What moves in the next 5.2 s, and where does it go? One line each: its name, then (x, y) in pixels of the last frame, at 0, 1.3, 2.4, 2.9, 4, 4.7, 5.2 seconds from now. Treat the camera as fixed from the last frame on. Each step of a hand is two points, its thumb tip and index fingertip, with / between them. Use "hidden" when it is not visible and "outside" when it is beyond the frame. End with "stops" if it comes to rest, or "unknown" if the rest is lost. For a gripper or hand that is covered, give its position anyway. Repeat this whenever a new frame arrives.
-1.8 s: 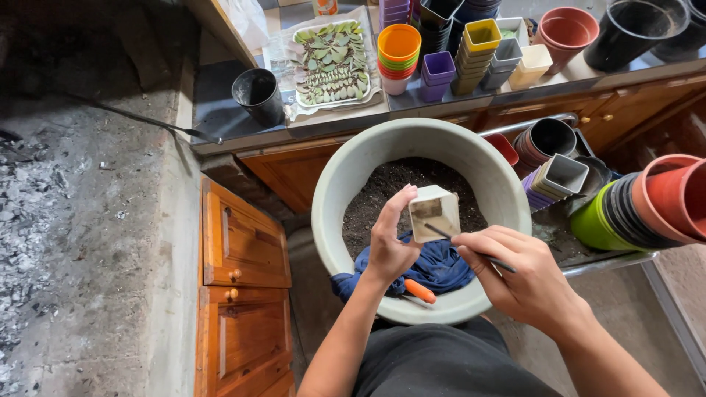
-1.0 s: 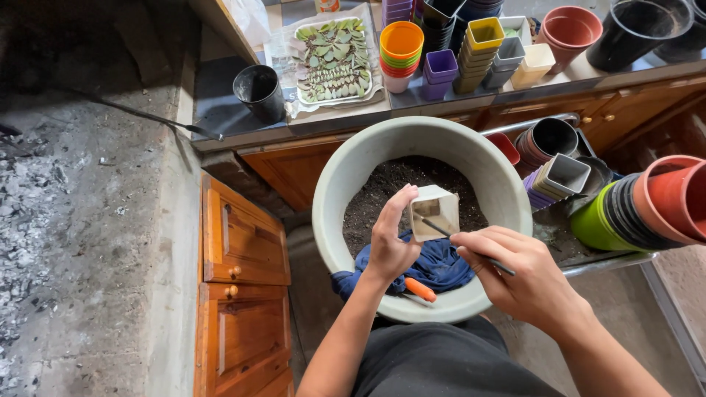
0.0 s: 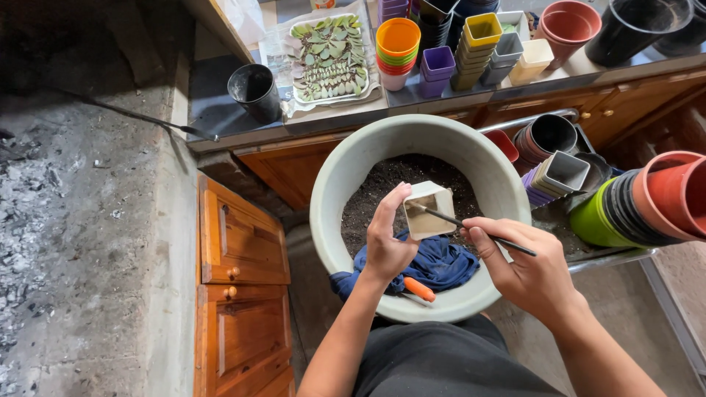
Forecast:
left hand: (421, 223)/(410, 190) (418, 222)/(408, 189) (422, 222)/(405, 191) (418, 219)/(400, 189) (419, 221)/(419, 195) (415, 223)/(430, 198) (412, 226)/(430, 198)
right hand: (473, 228)/(465, 225) (483, 234)/(472, 223) (471, 250)/(463, 235) (463, 253)/(454, 239) (475, 235)/(474, 229) (467, 236)/(460, 238) (480, 226)/(473, 226)

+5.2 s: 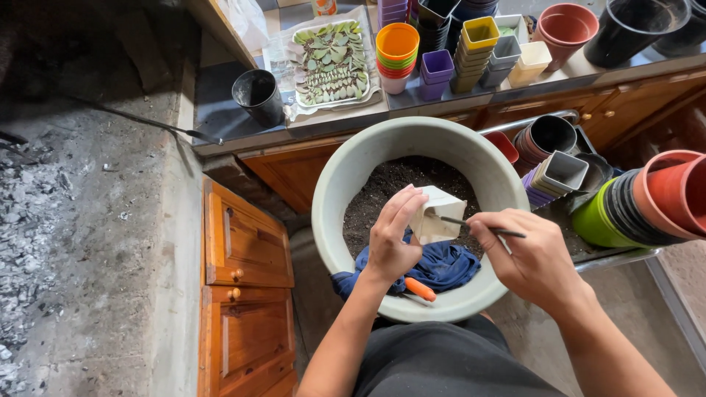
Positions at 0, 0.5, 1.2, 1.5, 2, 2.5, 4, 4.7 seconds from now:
small white square plant pot: (438, 215) (428, 208) (426, 208) (427, 208) (424, 209) (420, 210) (435, 210) (432, 197)
thin black-handled paintbrush: (474, 225) (470, 237) (470, 244) (469, 236) (466, 234) (483, 232) (474, 223) (467, 218)
left hand: (411, 225)/(427, 196) (405, 218)/(415, 188) (409, 215)/(410, 189) (408, 218)/(411, 189) (407, 216)/(406, 191) (406, 220)/(400, 191) (415, 219)/(422, 189) (428, 210)/(409, 187)
right hand: (475, 222)/(469, 222) (467, 237)/(458, 236) (469, 252)/(458, 240) (471, 246)/(465, 234) (468, 246)/(459, 233) (480, 236)/(472, 230) (464, 214)/(463, 218) (463, 218)/(461, 212)

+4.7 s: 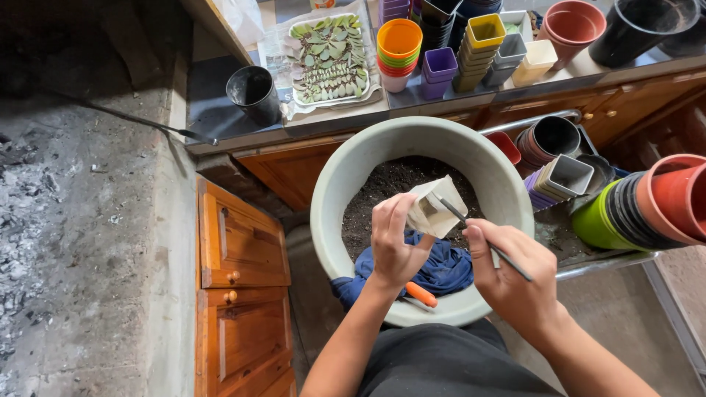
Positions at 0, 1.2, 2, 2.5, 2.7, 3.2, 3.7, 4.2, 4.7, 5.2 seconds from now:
thin black-handled paintbrush: (477, 234) (471, 239) (485, 234) (475, 241) (472, 256) (477, 249) (478, 244) (475, 248) (473, 262) (470, 255)
left hand: (433, 221)/(413, 197) (421, 218)/(420, 197) (417, 223)/(417, 199) (420, 225)/(417, 200) (423, 228)/(420, 198) (418, 229)/(415, 197) (420, 227)/(417, 195) (418, 232)/(416, 195) (413, 229)/(417, 193) (411, 231)/(417, 193)
right hand: (472, 235)/(470, 227) (466, 234)/(459, 237) (474, 226)/(468, 230) (460, 237)/(455, 239) (457, 247)/(446, 250) (468, 244)/(456, 242) (467, 241)/(461, 238) (464, 246)/(452, 245) (459, 255)/(447, 256) (463, 254)/(451, 254)

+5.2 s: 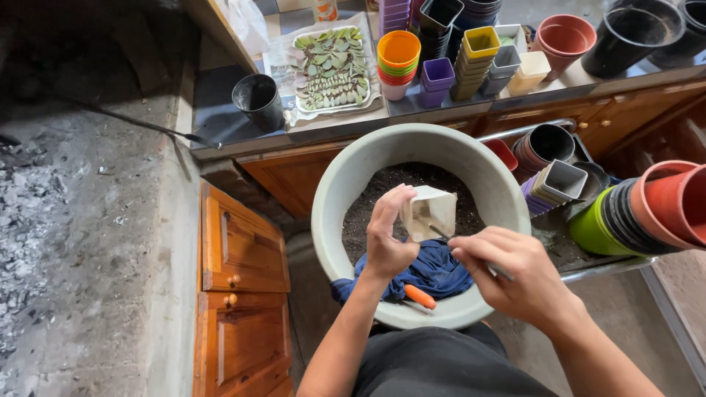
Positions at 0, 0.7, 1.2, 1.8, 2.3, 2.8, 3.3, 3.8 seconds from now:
small white square plant pot: (429, 213) (432, 218) (406, 211) (419, 202) (429, 183) (424, 177) (407, 189) (424, 201)
thin black-handled paintbrush: (466, 248) (479, 236) (569, 217) (506, 203) (512, 213) (518, 222) (539, 212) (482, 212)
left hand: (410, 230)/(415, 192) (422, 233)/(415, 196) (404, 214)/(399, 206) (419, 221)/(414, 176) (435, 197)/(414, 147) (431, 191)/(410, 145) (388, 172)/(399, 176) (404, 185)/(432, 184)
right hand: (459, 247)/(447, 248) (472, 239)/(464, 227) (579, 229)/(581, 224) (535, 238)/(527, 215) (506, 253)/(497, 248) (519, 245)/(512, 234) (577, 219)/(575, 221) (505, 243)/(499, 235)

